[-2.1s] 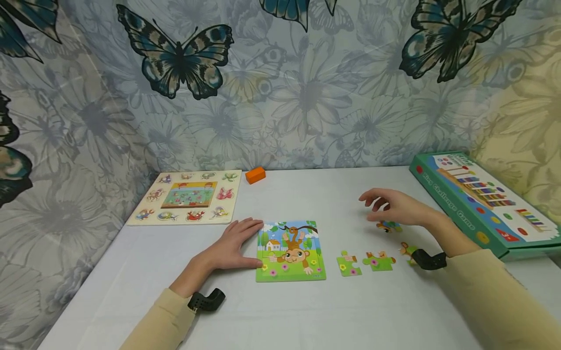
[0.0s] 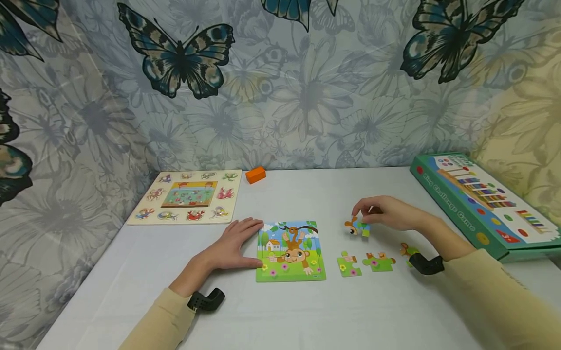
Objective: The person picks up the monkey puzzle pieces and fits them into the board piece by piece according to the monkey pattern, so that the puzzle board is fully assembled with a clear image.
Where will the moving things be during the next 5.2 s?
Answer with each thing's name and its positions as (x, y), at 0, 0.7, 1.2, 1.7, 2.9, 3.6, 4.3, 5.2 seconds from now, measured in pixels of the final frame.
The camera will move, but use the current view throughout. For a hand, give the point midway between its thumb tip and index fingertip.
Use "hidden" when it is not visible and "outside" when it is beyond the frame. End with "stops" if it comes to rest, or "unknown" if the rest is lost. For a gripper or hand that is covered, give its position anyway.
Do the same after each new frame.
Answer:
blue-green puzzle piece with monkey ear: (359, 227) (311, 244) stops
right hand: (366, 220) (317, 236) (309, 242) (310, 250) (310, 250) (315, 238) (345, 248) (353, 265)

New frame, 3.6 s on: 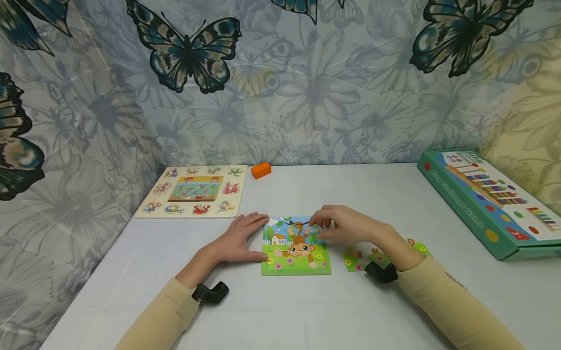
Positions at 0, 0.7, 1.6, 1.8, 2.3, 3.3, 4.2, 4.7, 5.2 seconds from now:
green corner puzzle piece with yellow and pink flowers: (354, 261) (354, 261) (353, 260) (356, 260) (351, 256) (286, 253) (277, 260) stops
right hand: (321, 234) (351, 244) (359, 261) (360, 257) (357, 245) (295, 242) (282, 258) stops

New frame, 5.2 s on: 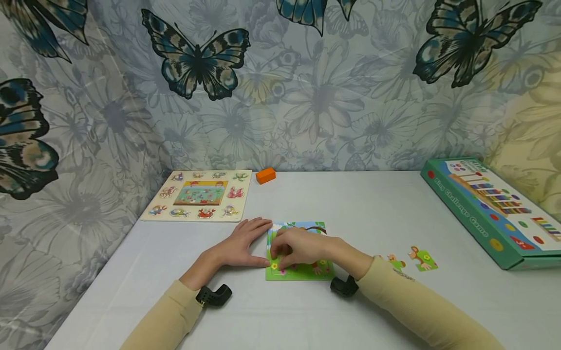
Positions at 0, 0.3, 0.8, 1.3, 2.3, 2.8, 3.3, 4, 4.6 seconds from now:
green edge puzzle piece with pink flower: (394, 262) (394, 262) (394, 262) (394, 262) (387, 263) (387, 262) (381, 257) (327, 256) (298, 259)
right hand: (284, 266) (293, 256) (329, 239) (362, 236) (389, 265) (389, 264) (384, 251) (332, 249) (303, 254)

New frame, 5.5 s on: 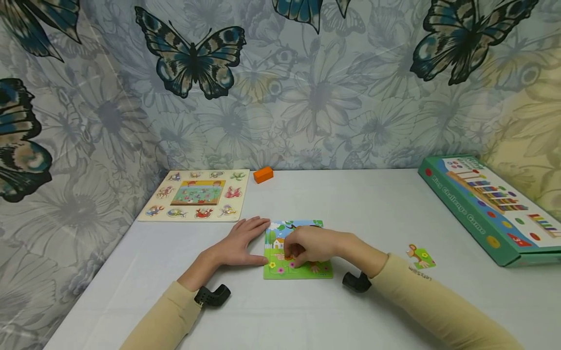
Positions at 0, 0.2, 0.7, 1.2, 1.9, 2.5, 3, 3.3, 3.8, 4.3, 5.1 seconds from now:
green corner puzzle piece with monkey arm: (422, 257) (422, 257) (422, 257) (422, 257) (422, 257) (422, 257) (423, 257) (426, 258) (394, 251) (343, 247) (319, 261)
right hand: (298, 264) (298, 266) (305, 257) (343, 237) (402, 233) (423, 249) (425, 254) (427, 250) (396, 239) (348, 236) (322, 253)

